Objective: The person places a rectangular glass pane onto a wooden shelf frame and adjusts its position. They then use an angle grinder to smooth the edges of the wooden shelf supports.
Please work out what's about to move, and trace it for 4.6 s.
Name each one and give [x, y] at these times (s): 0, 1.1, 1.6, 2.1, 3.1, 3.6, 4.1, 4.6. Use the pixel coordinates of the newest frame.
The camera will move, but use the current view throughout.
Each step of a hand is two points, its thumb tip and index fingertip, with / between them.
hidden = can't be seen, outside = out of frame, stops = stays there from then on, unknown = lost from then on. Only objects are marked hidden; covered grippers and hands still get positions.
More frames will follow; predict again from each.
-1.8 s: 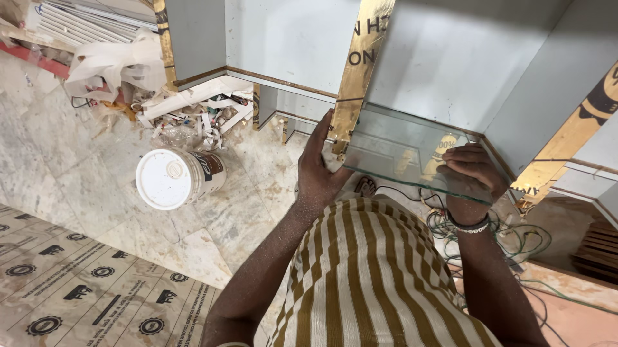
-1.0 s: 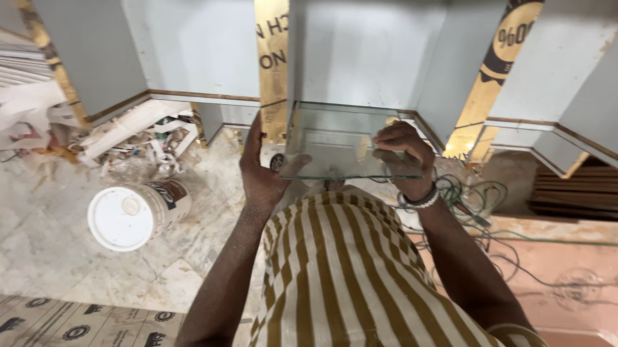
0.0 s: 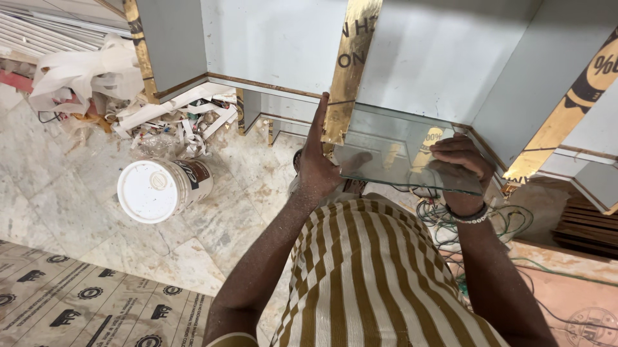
rectangular glass pane: [404, 148] [404, 142] [408, 138] [421, 157] [415, 127] [436, 134] hidden hidden
left hand: [371, 157]/[322, 98] [368, 155]/[319, 95] [359, 165]/[315, 102] [336, 129]/[325, 94] [306, 157]/[283, 122] [249, 198]/[247, 188] [260, 179]/[261, 168] [250, 191]/[252, 182]
right hand: [441, 165]/[435, 156] [431, 152]/[436, 146] [426, 144]/[449, 130] [449, 149]/[466, 144] [434, 140]/[476, 125] [449, 151]/[447, 135] [477, 144]/[454, 124] [430, 213]/[424, 191]

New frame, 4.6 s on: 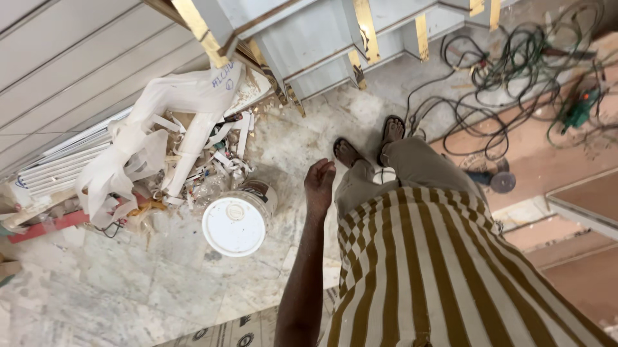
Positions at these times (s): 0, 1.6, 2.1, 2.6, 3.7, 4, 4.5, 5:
rectangular glass pane: hidden [161, 206] [189, 277] [279, 301] [279, 301] [279, 301] [279, 301] hidden
blue angle grinder with orange disc: [489, 179] [489, 179] [489, 179] [489, 179] [425, 168] [426, 147] [362, 62] [317, 25]
left hand: [331, 168]/[326, 160] [230, 223]/[239, 224] [253, 287]/[250, 299] [311, 227]/[312, 232] [445, 183]/[454, 174] [471, 153]/[467, 141] [421, 42]/[419, 34] outside
right hand: [584, 52]/[551, 37] [340, 192]/[342, 188] [315, 189]/[316, 186] [318, 188]/[320, 193] [419, 156]/[424, 167] [407, 132]/[415, 144] [339, 49]/[362, 60] [291, 19]/[317, 20]

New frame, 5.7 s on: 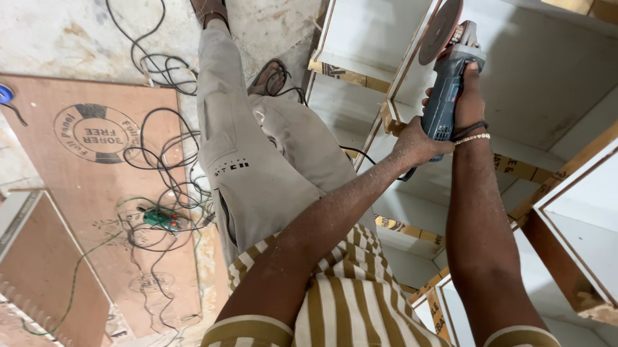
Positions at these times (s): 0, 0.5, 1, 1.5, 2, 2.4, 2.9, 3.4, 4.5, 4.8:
blue angle grinder with orange disc: [448, 89] [459, 86] [470, 89] [474, 84] [473, 84] [474, 88] [449, 82] [463, 61] [460, 95] [476, 92]
left hand: [452, 150]/[432, 131] [461, 147]/[445, 127] [466, 152]/[440, 127] [469, 145]/[442, 119] [464, 147]/[438, 116] [463, 150]/[436, 118] [438, 151]/[420, 109] [424, 119]/[413, 97] [411, 126]/[401, 107] [404, 114]/[389, 97]
right hand: [476, 64]/[440, 76] [489, 59]/[449, 71] [496, 66]/[457, 78] [502, 58]/[464, 71] [501, 60]/[462, 72] [500, 65]/[463, 75] [485, 64]/[443, 67] [468, 25]/[433, 24] [433, 54]/[413, 45] [437, 45]/[418, 34]

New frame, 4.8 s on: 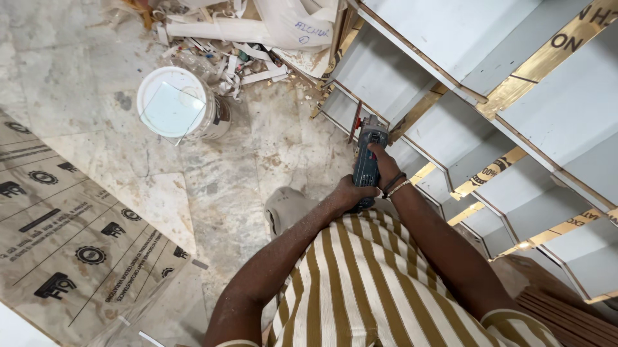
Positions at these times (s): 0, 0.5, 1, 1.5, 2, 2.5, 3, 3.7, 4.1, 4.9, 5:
blue angle grinder with orange disc: [368, 157] [382, 175] [422, 227] outside outside outside outside outside outside outside outside
left hand: [376, 192]/[371, 191] [372, 207]/[373, 200] [376, 250]/[393, 233] outside outside outside outside outside outside outside outside
right hand: [371, 144]/[361, 151] [392, 162]/[381, 165] [446, 232]/[429, 215] outside/[607, 227] outside outside outside outside outside outside outside

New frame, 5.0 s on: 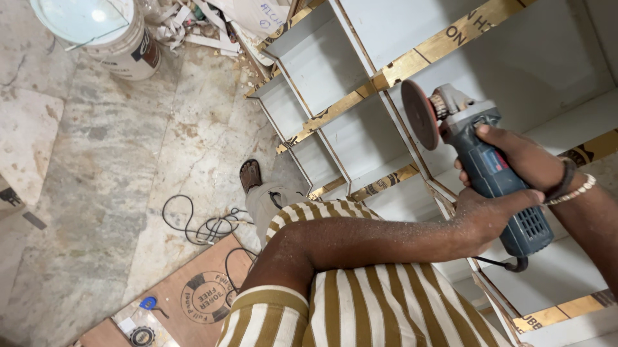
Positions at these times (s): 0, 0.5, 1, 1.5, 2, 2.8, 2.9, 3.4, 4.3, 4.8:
blue angle grinder with orange disc: [485, 163] [478, 159] [478, 159] [491, 146] [464, 145] [435, 168] [425, 174] [411, 186] [389, 186] [394, 179]
left hand: [536, 197]/[519, 188] [529, 194]/[516, 186] [528, 193]/[513, 185] [523, 210]/[504, 188] [475, 222]/[480, 188] [451, 203]/[441, 191] [439, 200]/[429, 193] [413, 211]/[408, 202] [393, 201]/[386, 197] [397, 195]/[388, 189]
right hand: [480, 128]/[459, 145] [474, 127]/[454, 147] [473, 125]/[453, 144] [503, 126]/[472, 129] [473, 173]/[426, 157] [421, 202]/[455, 185] [409, 206]/[445, 188] [396, 232]/[426, 202] [379, 222]/[412, 199] [380, 216]/[413, 196]

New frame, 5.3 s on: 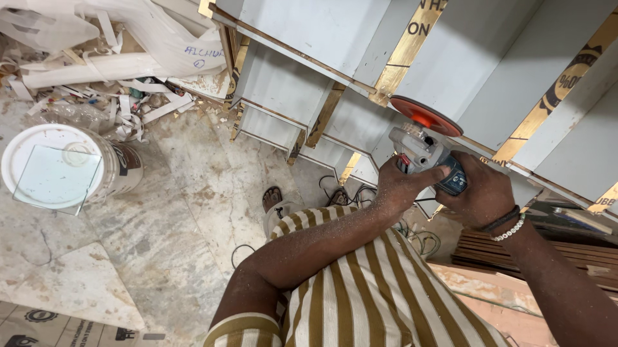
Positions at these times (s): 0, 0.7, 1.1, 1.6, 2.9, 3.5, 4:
blue angle grinder with orange disc: [428, 154] [428, 153] [429, 158] [433, 175] [445, 215] [478, 247] [471, 227]
left hand: [442, 171]/[431, 162] [442, 171]/[428, 163] [445, 177]/[428, 168] [449, 198]/[437, 184] [393, 68]/[382, 66] [406, 248]/[408, 217] [429, 239]/[431, 198]
right hand: [436, 194]/[453, 154] [434, 192]/[450, 159] [437, 193]/[451, 162] [420, 212]/[443, 192] [411, 237]/[423, 223] [480, 246]/[469, 220] [488, 252]/[469, 212]

